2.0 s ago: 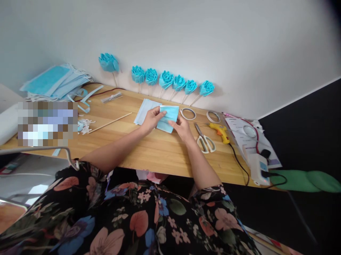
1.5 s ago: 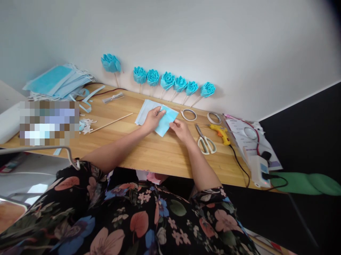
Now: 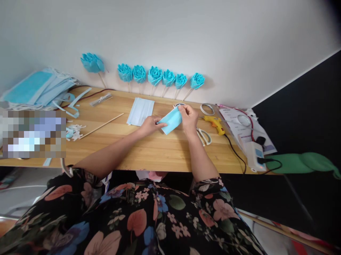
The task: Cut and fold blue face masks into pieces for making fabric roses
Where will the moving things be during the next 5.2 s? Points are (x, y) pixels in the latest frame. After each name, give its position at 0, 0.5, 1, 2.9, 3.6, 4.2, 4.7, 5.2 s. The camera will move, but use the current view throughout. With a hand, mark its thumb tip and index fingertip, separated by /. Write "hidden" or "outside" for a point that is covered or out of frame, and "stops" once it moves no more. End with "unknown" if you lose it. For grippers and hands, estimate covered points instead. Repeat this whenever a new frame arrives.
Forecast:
folded blue face mask piece: (171, 120) (172, 124) (163, 130) (170, 118) (170, 121) (159, 114) (153, 112) (154, 114)
right hand: (179, 106)/(178, 110) (177, 107)/(177, 113) (165, 114)/(166, 113) (179, 106)/(178, 110) (176, 108)/(175, 111) (159, 120)/(162, 121) (147, 125)/(155, 131) (155, 106)/(161, 118)

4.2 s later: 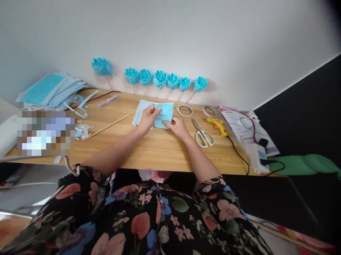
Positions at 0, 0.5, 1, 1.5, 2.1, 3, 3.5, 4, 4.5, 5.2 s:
folded blue face mask piece: (164, 115) (157, 113) (158, 115) (160, 120) (162, 119) (153, 111) (150, 109) (149, 103) (147, 98) (142, 95)
white-handled scissors: (201, 134) (201, 134) (201, 134) (201, 134) (201, 134) (201, 134) (200, 133) (199, 133) (180, 124) (146, 120)
left hand: (162, 107)/(158, 112) (154, 102)/(149, 110) (157, 104)/(153, 111) (163, 109)/(160, 110) (167, 112)/(160, 116) (155, 104)/(152, 107) (152, 100)/(150, 104) (153, 93)/(149, 106) (149, 89)/(146, 102) (142, 86)/(144, 99)
right hand: (163, 121)/(165, 122) (152, 125)/(159, 132) (160, 108)/(165, 119) (164, 106)/(166, 112) (176, 105)/(172, 115) (152, 124)/(158, 130) (198, 134)/(199, 133) (200, 137)/(201, 131) (183, 128)/(180, 123) (155, 121)/(149, 126)

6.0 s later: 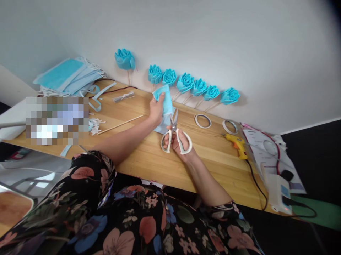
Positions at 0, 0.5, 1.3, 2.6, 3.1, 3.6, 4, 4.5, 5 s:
folded blue face mask piece: (165, 99) (170, 102) (169, 103) (175, 103) (175, 104) (174, 103) (173, 103) (173, 103) (173, 100)
white-handled scissors: (175, 132) (177, 132) (177, 133) (186, 132) (188, 132) (187, 133) stops
left hand: (164, 93)/(164, 95) (170, 93)/(169, 98) (171, 95)/(170, 99) (183, 111)/(177, 105) (182, 110)/(177, 106) (180, 110)/(177, 105) (179, 110)/(176, 105) (177, 100)/(175, 101) (173, 92)/(175, 94)
right hand: (178, 128)/(167, 129) (179, 126)/(169, 127) (179, 128)/(169, 128) (187, 126)/(177, 124) (190, 126)/(179, 125) (189, 127)/(178, 124) (187, 127)/(177, 124) (185, 127)/(177, 124) (178, 128)/(175, 123)

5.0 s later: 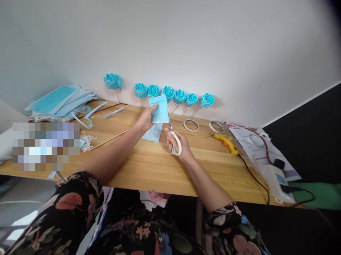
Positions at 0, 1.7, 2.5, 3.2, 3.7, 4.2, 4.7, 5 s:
folded blue face mask piece: (159, 109) (157, 107) (151, 105) (151, 106) (154, 108) (156, 110) (154, 111) (157, 112)
white-handled scissors: (173, 135) (165, 139) (167, 144) (164, 144) (164, 139) (165, 136) stops
left hand: (159, 103)/(160, 104) (154, 102)/(154, 107) (147, 103)/(149, 106) (147, 103)/(148, 109) unknown
right hand: (167, 132)/(165, 130) (166, 136)/(157, 135) (168, 141)/(158, 141) (165, 140)/(157, 142) (163, 135)/(156, 137) (164, 130)/(157, 131) (166, 128)/(157, 130) (166, 128)/(158, 130)

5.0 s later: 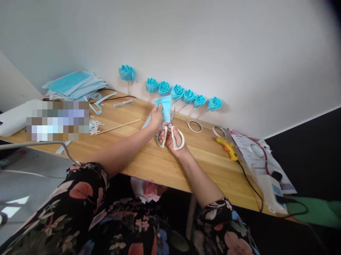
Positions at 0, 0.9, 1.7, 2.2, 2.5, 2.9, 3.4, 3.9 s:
left hand: (160, 103)/(162, 108) (161, 104)/(163, 109) (161, 104)/(163, 110) (168, 102)/(165, 109) (167, 101)/(165, 107) stops

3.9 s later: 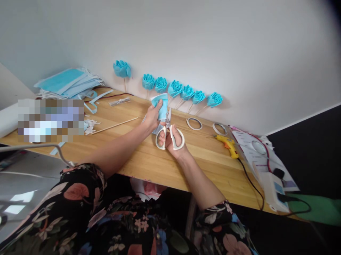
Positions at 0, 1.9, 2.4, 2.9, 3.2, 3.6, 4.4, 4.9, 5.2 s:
folded blue face mask piece: (161, 106) (174, 117) (174, 120) (164, 108) (159, 102) (157, 101) (154, 99) (157, 101) (160, 102)
white-handled scissors: (169, 130) (193, 122) (196, 122) (181, 121) (174, 132) (171, 134) stops
left hand: (163, 98)/(162, 106) (176, 107)/(173, 117) (178, 109)/(173, 116) unknown
right hand: (172, 121)/(161, 124) (187, 116)/(188, 114) (191, 115)/(191, 114) (183, 114)/(170, 118) (176, 127)/(163, 129) (172, 131)/(161, 133) (168, 132)/(160, 135) (169, 130)/(161, 132) (171, 129)/(162, 131)

